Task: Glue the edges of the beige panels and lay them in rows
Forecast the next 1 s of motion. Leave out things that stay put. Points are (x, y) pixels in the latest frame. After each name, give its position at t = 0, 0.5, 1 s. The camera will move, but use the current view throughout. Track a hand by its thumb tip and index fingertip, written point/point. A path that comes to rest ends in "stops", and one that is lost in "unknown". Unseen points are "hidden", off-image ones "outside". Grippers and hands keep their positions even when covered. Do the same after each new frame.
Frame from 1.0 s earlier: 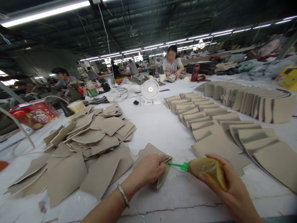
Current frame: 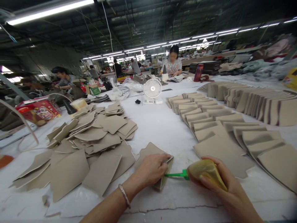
yellow glue bottle with green nozzle: (204, 173) (204, 178) (208, 184)
right hand: (202, 169)/(205, 158) (200, 179)/(202, 165) (204, 184)/(206, 170)

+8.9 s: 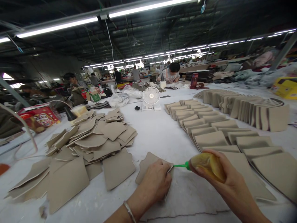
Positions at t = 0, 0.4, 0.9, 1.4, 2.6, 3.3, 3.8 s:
yellow glue bottle with green nozzle: (206, 166) (207, 167) (209, 170) (208, 168) (211, 191) (212, 193) (212, 185)
left hand: (167, 173)/(171, 176) (167, 175)/(171, 177) (167, 175)/(172, 177) (167, 174)/(173, 174) (169, 175)/(173, 166) stops
right hand: (197, 166)/(204, 153) (200, 166)/(206, 154) (203, 166)/(207, 156) (203, 166)/(207, 156) (207, 190)/(207, 175) (207, 190)/(208, 175) (207, 183)/(211, 171)

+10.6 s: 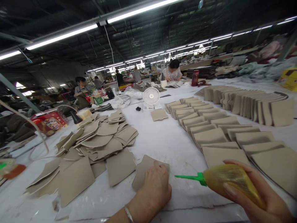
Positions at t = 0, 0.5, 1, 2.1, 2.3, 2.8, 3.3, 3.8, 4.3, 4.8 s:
yellow glue bottle with green nozzle: (230, 183) (207, 172) (189, 163) (190, 160) (189, 171) (192, 174) (190, 183) (191, 176) (191, 185) (191, 178)
beige panel: (151, 173) (149, 172) (146, 168) stops
left hand: (164, 183)/(164, 176) (159, 177)/(165, 169) (155, 174)/(163, 164) (154, 174)/(161, 168) (155, 173)/(161, 167) (156, 175)/(162, 167) (156, 176)/(162, 167) stops
right hand: (222, 178)/(225, 162) (200, 171)/(206, 156) (181, 164)/(188, 151) (183, 161)/(189, 152) (184, 167)/(188, 157) (185, 174)/(189, 163) (185, 179)/(188, 167) (185, 177)/(189, 165) (186, 181)/(189, 169) (184, 174)/(189, 164)

